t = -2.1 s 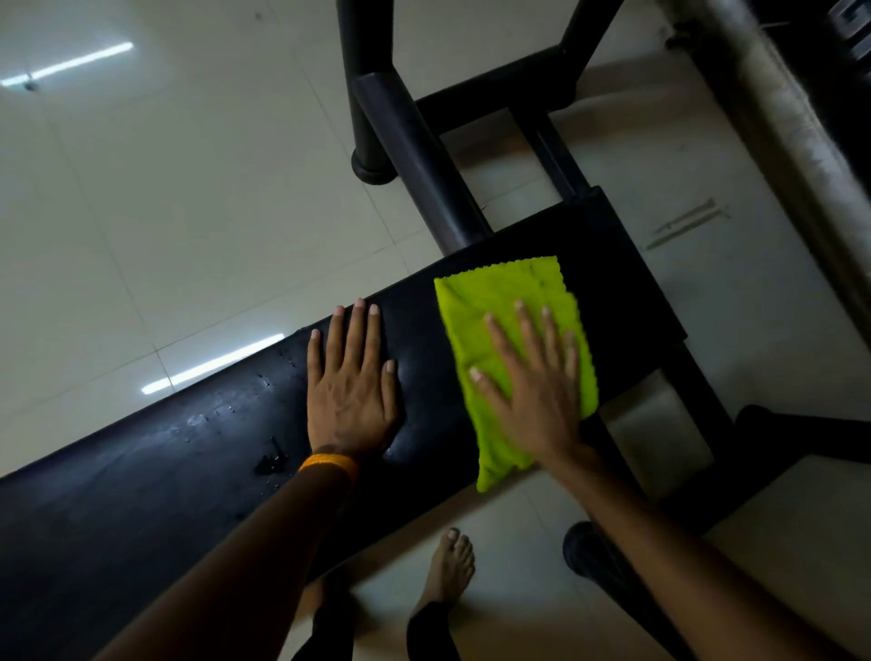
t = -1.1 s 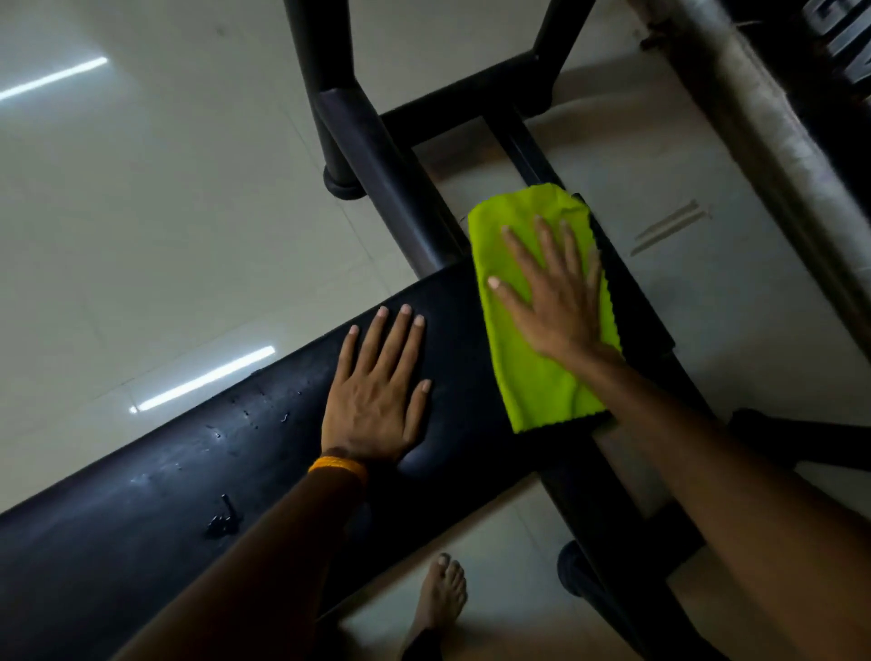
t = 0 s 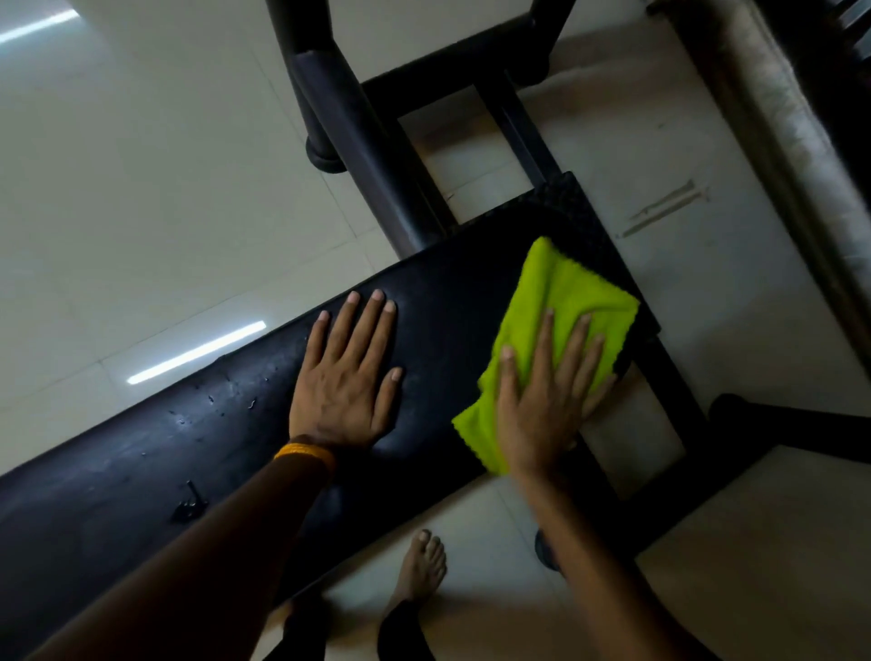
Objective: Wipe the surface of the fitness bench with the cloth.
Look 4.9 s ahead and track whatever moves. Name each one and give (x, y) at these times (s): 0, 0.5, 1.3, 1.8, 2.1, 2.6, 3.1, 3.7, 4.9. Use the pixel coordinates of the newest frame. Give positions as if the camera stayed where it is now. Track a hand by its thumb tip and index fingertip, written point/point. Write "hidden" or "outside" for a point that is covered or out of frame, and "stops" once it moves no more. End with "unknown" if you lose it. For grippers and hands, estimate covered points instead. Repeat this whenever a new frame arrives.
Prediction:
lime green cloth: (547, 348) (502, 327) (479, 364) (410, 411) (370, 413) (355, 384) (220, 471) (278, 482) (184, 566)
left hand: (395, 366)/(383, 303) (394, 365)/(382, 302) (394, 366)/(382, 305) (280, 427)/(250, 371) (167, 483)/(144, 420) (123, 545)/(92, 484) (128, 542)/(96, 480) (127, 541)/(91, 480) outside
right hand: (511, 349)/(553, 319) (462, 318)/(498, 274) (437, 353)/(476, 298) (355, 409)/(390, 352) (312, 399)/(333, 334) (292, 366)/(328, 309) (156, 491)/(143, 426) (228, 501)/(239, 430) (123, 575)/(134, 501)

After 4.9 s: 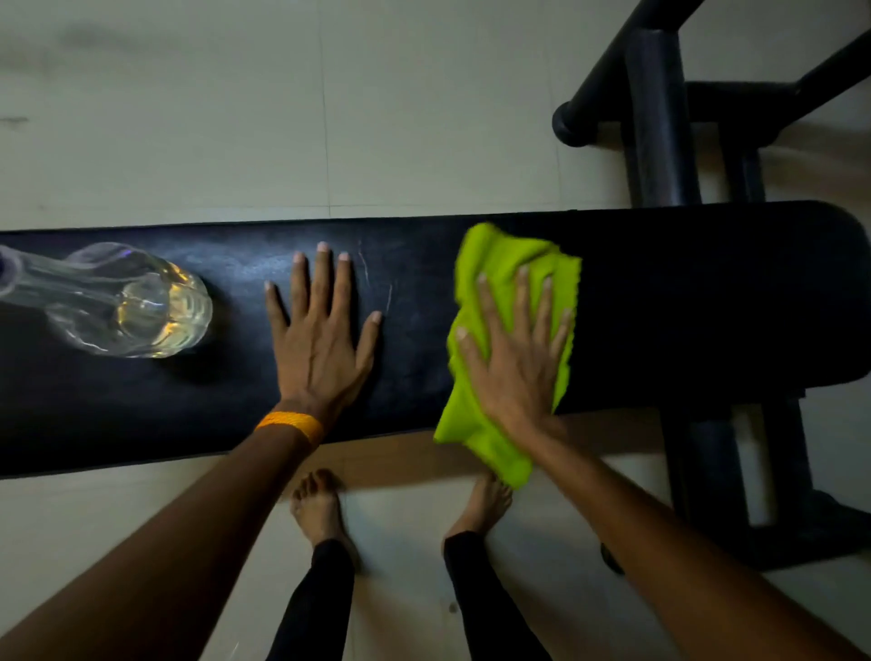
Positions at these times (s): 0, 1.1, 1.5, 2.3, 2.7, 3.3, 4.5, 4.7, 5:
lime green cloth: (510, 343) (522, 330) (577, 325) (606, 314) (639, 324) (721, 299) (574, 293) (523, 311) (512, 315)
left hand: (373, 312)/(336, 258) (354, 325)/(327, 266) (449, 290)/(429, 238) (497, 277)/(483, 222) (497, 279)/(482, 226) (494, 280)/(479, 226) (467, 278)/(445, 227) (372, 317)/(341, 269) (344, 331)/(315, 278)
right hand: (465, 328)/(491, 279) (526, 283)/(539, 240) (603, 296)/(622, 259) (576, 312)/(597, 273) (614, 329)/(637, 299) (717, 275)/(754, 257) (523, 316)/(545, 272) (478, 337)/(476, 283) (456, 339)/(478, 291)

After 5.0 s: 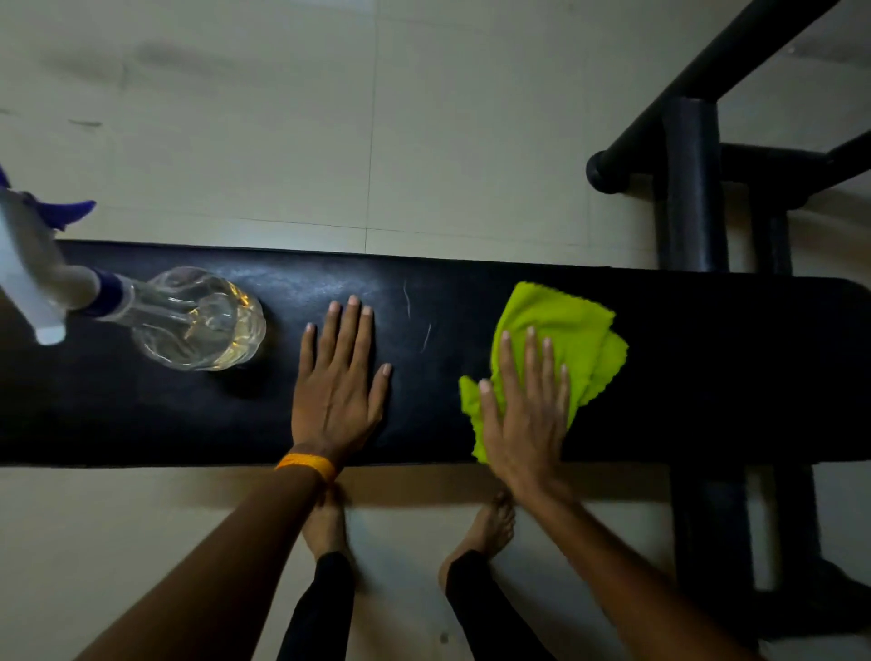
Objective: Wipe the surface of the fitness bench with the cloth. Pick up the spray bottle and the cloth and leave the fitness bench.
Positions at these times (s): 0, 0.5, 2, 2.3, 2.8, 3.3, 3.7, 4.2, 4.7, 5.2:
lime green cloth: (542, 364) (492, 334) (327, 380) (362, 376) (454, 372) hidden hidden hidden hidden hidden
clear spray bottle with white and blue trigger: (152, 308) (152, 308) (152, 308) (152, 308) (237, 295) (591, 219) hidden hidden hidden hidden
left hand: (382, 362)/(361, 309) (383, 364)/(361, 310) (218, 424)/(209, 388) (169, 378)/(102, 320) (158, 222)/(152, 198) unknown
right hand: (487, 381)/(510, 337) (427, 382)/(452, 322) (284, 422)/(278, 373) (361, 368)/(354, 348) (420, 330)/(457, 313) unknown

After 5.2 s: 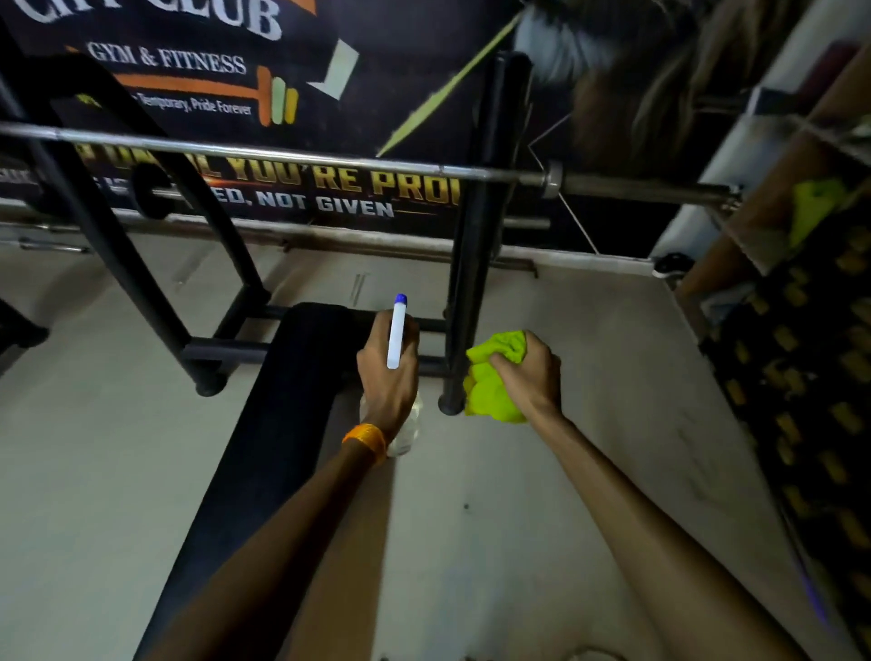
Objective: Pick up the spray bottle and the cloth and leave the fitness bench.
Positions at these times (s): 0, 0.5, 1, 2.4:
lime green cloth: (494, 376) (629, 555) outside outside
clear spray bottle with white and blue trigger: (396, 382) (515, 557) outside outside
left hand: (410, 326)/(409, 339) (545, 499)/(546, 496) outside outside
right hand: (493, 358)/(495, 352) (631, 533)/(629, 519) outside outside

